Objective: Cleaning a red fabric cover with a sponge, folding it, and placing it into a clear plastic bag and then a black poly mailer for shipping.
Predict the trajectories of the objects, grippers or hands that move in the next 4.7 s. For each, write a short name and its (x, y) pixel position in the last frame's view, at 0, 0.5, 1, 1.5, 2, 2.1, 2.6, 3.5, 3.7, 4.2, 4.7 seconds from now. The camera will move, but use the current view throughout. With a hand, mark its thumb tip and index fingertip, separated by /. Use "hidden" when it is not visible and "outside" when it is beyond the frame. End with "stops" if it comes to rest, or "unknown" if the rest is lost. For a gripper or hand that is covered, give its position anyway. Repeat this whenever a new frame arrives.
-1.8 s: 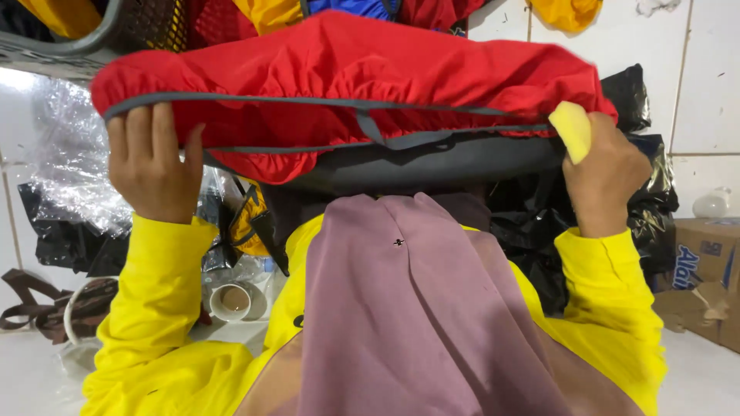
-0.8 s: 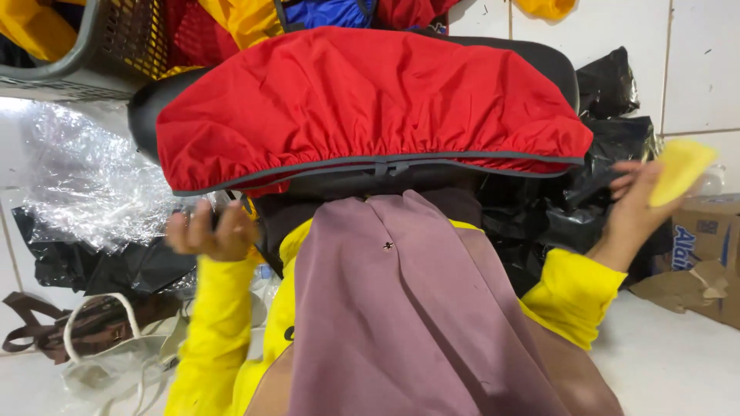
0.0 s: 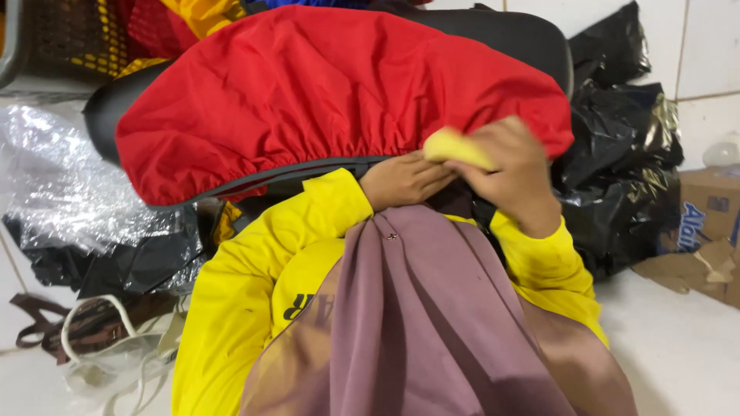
red fabric cover: (345, 95) (327, 105) (319, 105) (316, 102) (296, 102) (293, 101) (303, 91) (296, 97) (307, 111) (314, 108) (316, 107)
yellow sponge: (457, 149) (436, 104) (427, 65) (369, 69) (323, 53) (316, 100) (300, 118) (251, 137) (245, 71) (235, 74) (213, 115)
left hand: (446, 178)/(467, 169) (408, 187)/(412, 163) (398, 183)/(406, 165) (400, 184)/(404, 164) (357, 172)/(344, 154) (355, 170)/(341, 156) (356, 169)/(342, 156) (271, 160)/(259, 162) (270, 160)/(264, 164) (272, 162)/(268, 164) (244, 150)/(174, 148)
right hand: (468, 143)/(495, 132) (443, 113)/(471, 107) (427, 80)/(467, 81) (373, 78)/(398, 61) (323, 79)/(348, 71) (318, 109)/(343, 96) (308, 116)/(335, 104) (258, 138)/(270, 118) (251, 77)/(271, 61) (243, 84)/(262, 69) (221, 115)/(231, 94)

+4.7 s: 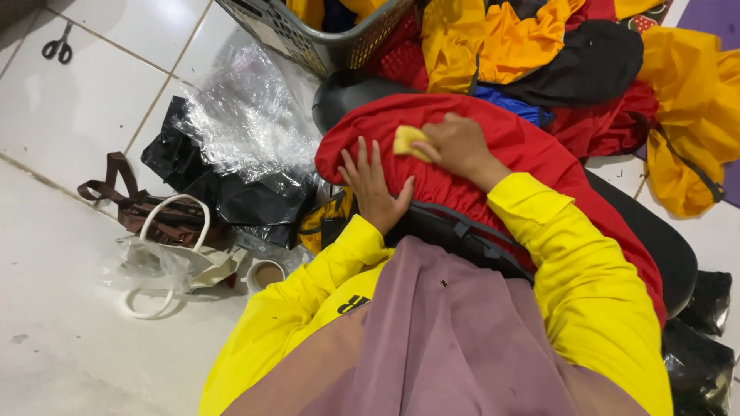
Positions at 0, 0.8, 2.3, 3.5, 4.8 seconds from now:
red fabric cover: (480, 185) (469, 179) (472, 179) (472, 172) (518, 192)
yellow sponge: (409, 141) (453, 87) (491, 96) (622, 232) (635, 333)
left hand: (410, 177)/(376, 143) (415, 183)/(372, 141) (412, 181)/(375, 143) (338, 156)/(327, 150) (417, 209)/(450, 169)
right hand: (417, 145)/(432, 137) (447, 98)/(465, 102) (478, 109)/(499, 118) (616, 235)/(628, 251) (642, 332)/(637, 323)

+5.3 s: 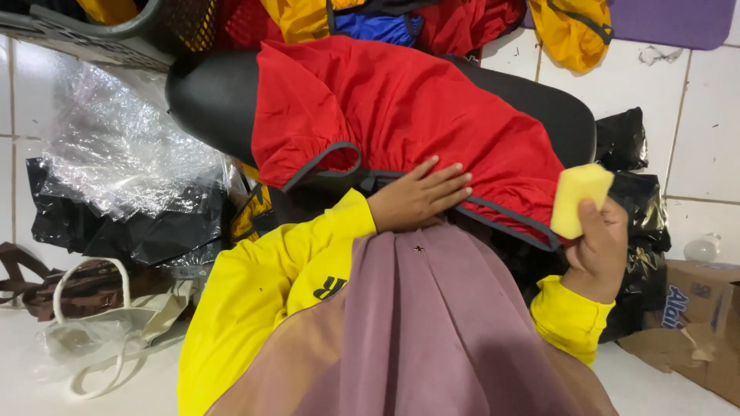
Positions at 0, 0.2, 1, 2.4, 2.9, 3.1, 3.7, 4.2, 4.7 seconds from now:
red fabric cover: (405, 121) (391, 120) (379, 115) (371, 107) (341, 103) (338, 108) (334, 103) (321, 108) (333, 110)
yellow sponge: (580, 199) (524, 150) (442, 149) (449, 162) (366, 136) (383, 132) (358, 128) (431, 90) (310, 157)
left hand: (445, 219)/(471, 189) (449, 212)/(466, 196) (412, 193)/(393, 180) (403, 184)/(399, 178) (380, 193)/(379, 178) (367, 177)/(368, 167) (376, 187)/(356, 167) (263, 159)/(278, 148) (258, 159)/(257, 149)
right hand: (580, 197)/(566, 189) (534, 153)/(514, 145) (443, 157)/(456, 151) (459, 177)/(454, 136) (376, 134)/(375, 133) (386, 140)/(391, 140) (365, 133)/(390, 125) (446, 101)/(430, 62) (308, 162)/(322, 147)

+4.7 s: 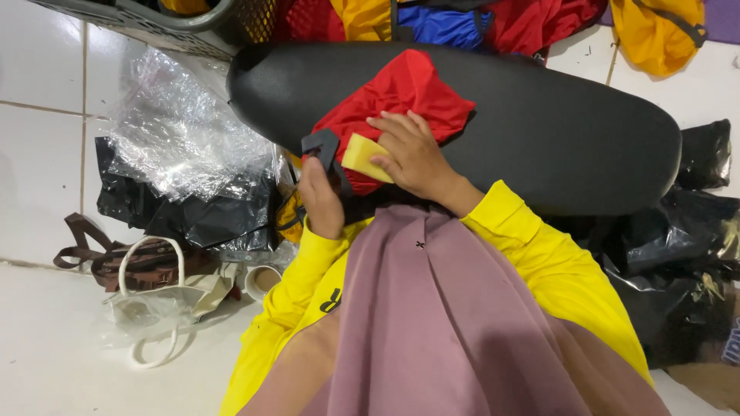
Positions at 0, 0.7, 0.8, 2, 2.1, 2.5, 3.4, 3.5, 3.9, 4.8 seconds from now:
red fabric cover: (395, 110) (385, 120) (380, 117) (476, 133) (475, 135) (473, 152) (439, 130) (436, 130) (427, 142) (428, 140)
yellow sponge: (368, 157) (451, 86) (407, 110) (519, 111) (532, 99) (613, 99) (550, 214) (504, 202) (471, 165) (429, 106)
left hand: (317, 157)/(315, 145) (367, 152)/(328, 122) (367, 152)/(317, 122) (451, 199)/(456, 200) (455, 195)/(457, 198) (412, 166)/(437, 150) (400, 154)/(416, 157) (396, 150)/(412, 154) (377, 158)/(394, 171) (414, 145)/(397, 104)
right hand: (366, 163)/(380, 147) (453, 89)/(468, 97) (412, 115)/(431, 113) (519, 107)/(539, 115) (524, 103)/(542, 115) (598, 99)/(614, 114) (535, 212)/(535, 203) (494, 196)/(496, 174) (462, 166)/(465, 158) (431, 116)/(451, 116)

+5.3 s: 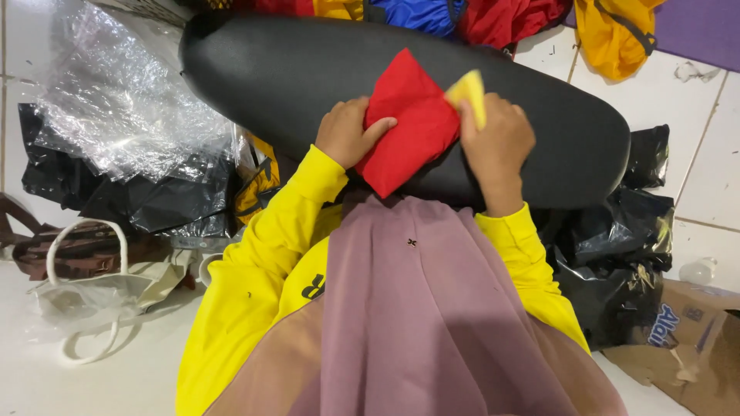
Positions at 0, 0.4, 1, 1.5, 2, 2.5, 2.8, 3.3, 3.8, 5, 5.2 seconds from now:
red fabric cover: (407, 121) (422, 148) (423, 149) (427, 145) (447, 151) (445, 162) (449, 110) (432, 101) (431, 102) (525, 52) (525, 50)
yellow sponge: (468, 95) (520, 91) (462, 95) (524, 121) (532, 245) hidden hidden hidden hidden hidden hidden
clear plastic bag: hidden hidden hidden hidden hidden hidden hidden (134, 109) (109, 86) (418, 90) (395, 76)
left hand: (395, 123)/(372, 105) (417, 148)/(425, 139) (422, 174)/(430, 170) (415, 165)/(422, 169) (448, 183)/(435, 157) (443, 159)/(441, 134) (196, 84)/(186, 85) (218, 109)/(185, 91) (134, 77)/(156, 72) (428, 71)/(394, 11) (393, 46)/(385, 22)
right hand: (460, 107)/(479, 118) (516, 87)/(525, 118) (462, 106)/(478, 110) (516, 129)/(534, 148) (544, 251)/(579, 204) (439, 171)/(421, 126) (452, 112)/(457, 76) (439, 101)/(444, 75) (437, 99)/(441, 73) (531, 56)/(554, 39) (532, 53)/(556, 37)

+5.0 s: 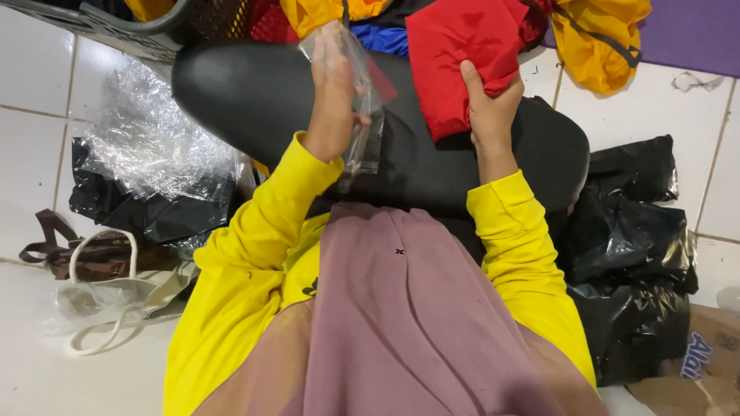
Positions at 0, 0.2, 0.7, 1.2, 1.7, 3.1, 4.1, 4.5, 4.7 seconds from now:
red fabric cover: (465, 60) (465, 58) (457, 60) (449, 65) (447, 69) (446, 82) stops
clear plastic bag: (350, 92) (341, 86) (279, 72) (281, 70) (282, 82) (300, 91) (300, 89) (280, 88) (291, 89)
left hand: (345, 71)/(328, 29) (325, 56)/(334, 43) (308, 87)/(309, 75) (346, 68)/(340, 78) (333, 115)/(334, 110) (328, 147)/(312, 129) (333, 131)/(343, 124) (314, 100)/(313, 93) (330, 104)/(312, 85)
right hand: (465, 61)/(494, 48) (466, 60)/(496, 47) (455, 62)/(483, 47) (448, 65)/(479, 51) (449, 68)/(476, 54) (448, 75)/(481, 60) (449, 73)/(483, 59) (449, 74)/(477, 58) (447, 72)/(474, 54)

